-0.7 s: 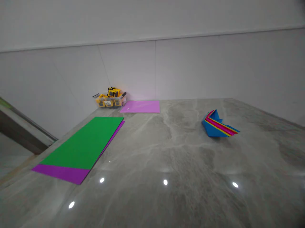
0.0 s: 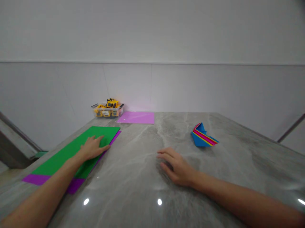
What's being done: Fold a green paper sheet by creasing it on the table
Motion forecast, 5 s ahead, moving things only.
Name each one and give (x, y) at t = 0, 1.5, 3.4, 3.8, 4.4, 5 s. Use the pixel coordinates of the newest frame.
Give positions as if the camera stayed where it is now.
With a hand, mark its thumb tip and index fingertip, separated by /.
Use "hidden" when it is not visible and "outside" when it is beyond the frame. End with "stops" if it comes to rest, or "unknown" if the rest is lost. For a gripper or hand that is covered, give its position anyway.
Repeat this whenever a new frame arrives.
green paper sheet: (82, 149) (84, 153) hidden (83, 150) (143, 158) (147, 155)
left hand: (109, 145)/(102, 137) (84, 138)/(71, 144) unknown
right hand: (163, 165)/(157, 159) (161, 167)/(155, 165) (161, 168)/(153, 166) (161, 168)/(153, 165) (179, 145)/(164, 138) (168, 153)/(166, 159)

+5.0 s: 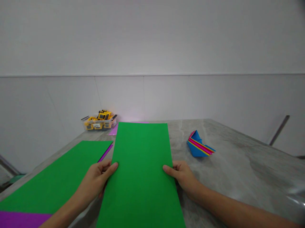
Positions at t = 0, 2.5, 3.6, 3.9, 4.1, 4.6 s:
green paper sheet: (142, 171) (152, 192) (159, 187) (158, 188) (156, 191) (155, 192)
left hand: (123, 166)/(117, 176) (141, 179)/(144, 164) (129, 214)/(141, 176) (123, 206)/(135, 188) (123, 198)/(129, 196) (127, 195)/(134, 199)
right hand: (163, 168)/(161, 175) (165, 179)/(150, 160) (164, 177)/(153, 168) (164, 180)/(153, 175) (163, 184)/(153, 179) (163, 185)/(151, 182)

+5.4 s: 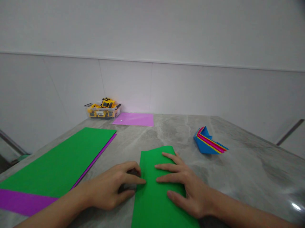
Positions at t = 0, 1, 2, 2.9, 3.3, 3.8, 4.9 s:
green paper sheet: (162, 187) (165, 189) (165, 190) (164, 193) (164, 193) (164, 193) (163, 192)
left hand: (132, 195)/(147, 189) (135, 182)/(141, 184) (135, 187)/(148, 183) (133, 194)/(146, 189) (133, 189)/(146, 186) (139, 187)/(145, 165) (138, 185)/(144, 165)
right hand: (170, 196)/(157, 182) (171, 195)/(158, 182) (171, 189)/(160, 171) (170, 196)/(159, 176) (168, 192)/(157, 173) (169, 192)/(157, 173) outside/(152, 212)

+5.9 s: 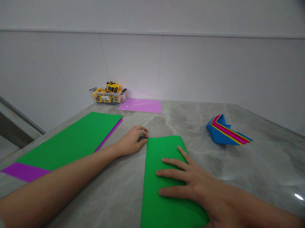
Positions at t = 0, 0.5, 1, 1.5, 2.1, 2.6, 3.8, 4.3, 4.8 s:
left hand: (146, 140)/(148, 140) (146, 140)/(148, 139) (146, 140)/(148, 139) (146, 140)/(148, 139) (146, 140)/(148, 139) (146, 140)/(148, 139) (136, 196)/(142, 202) stops
right hand: outside/(159, 195) outside/(158, 195) outside/(157, 194) outside/(157, 196) outside/(157, 197) outside/(157, 198) outside/(157, 199) stops

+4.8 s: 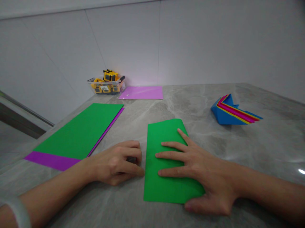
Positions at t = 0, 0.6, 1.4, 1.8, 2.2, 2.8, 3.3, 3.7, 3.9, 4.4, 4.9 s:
left hand: (139, 173)/(146, 178) (139, 173)/(147, 179) (146, 182)/(148, 179) (161, 196)/(155, 180) (161, 194)/(152, 180) (156, 191)/(162, 148) (157, 194)/(162, 147) (156, 192)/(160, 146) (156, 192)/(159, 145) (154, 187)/(154, 140) (147, 149)/(148, 133)
right hand: (192, 214)/(159, 177) (192, 211)/(158, 177) (191, 212)/(158, 176) (185, 200)/(159, 177) (187, 201)/(160, 178) (187, 200)/(161, 178) (187, 200)/(159, 178) (186, 197)/(159, 173) (185, 197)/(159, 172) stops

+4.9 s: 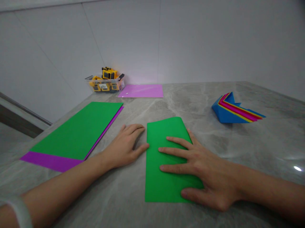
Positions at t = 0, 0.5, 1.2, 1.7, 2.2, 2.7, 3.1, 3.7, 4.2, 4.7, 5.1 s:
left hand: (147, 148)/(148, 132) (143, 127)/(147, 129) (143, 128)/(147, 130) (143, 128)/(147, 130) (143, 128)/(147, 130) (142, 128)/(147, 130) (146, 134)/(147, 133) (146, 136)/(149, 133) (149, 147)/(147, 134) stops

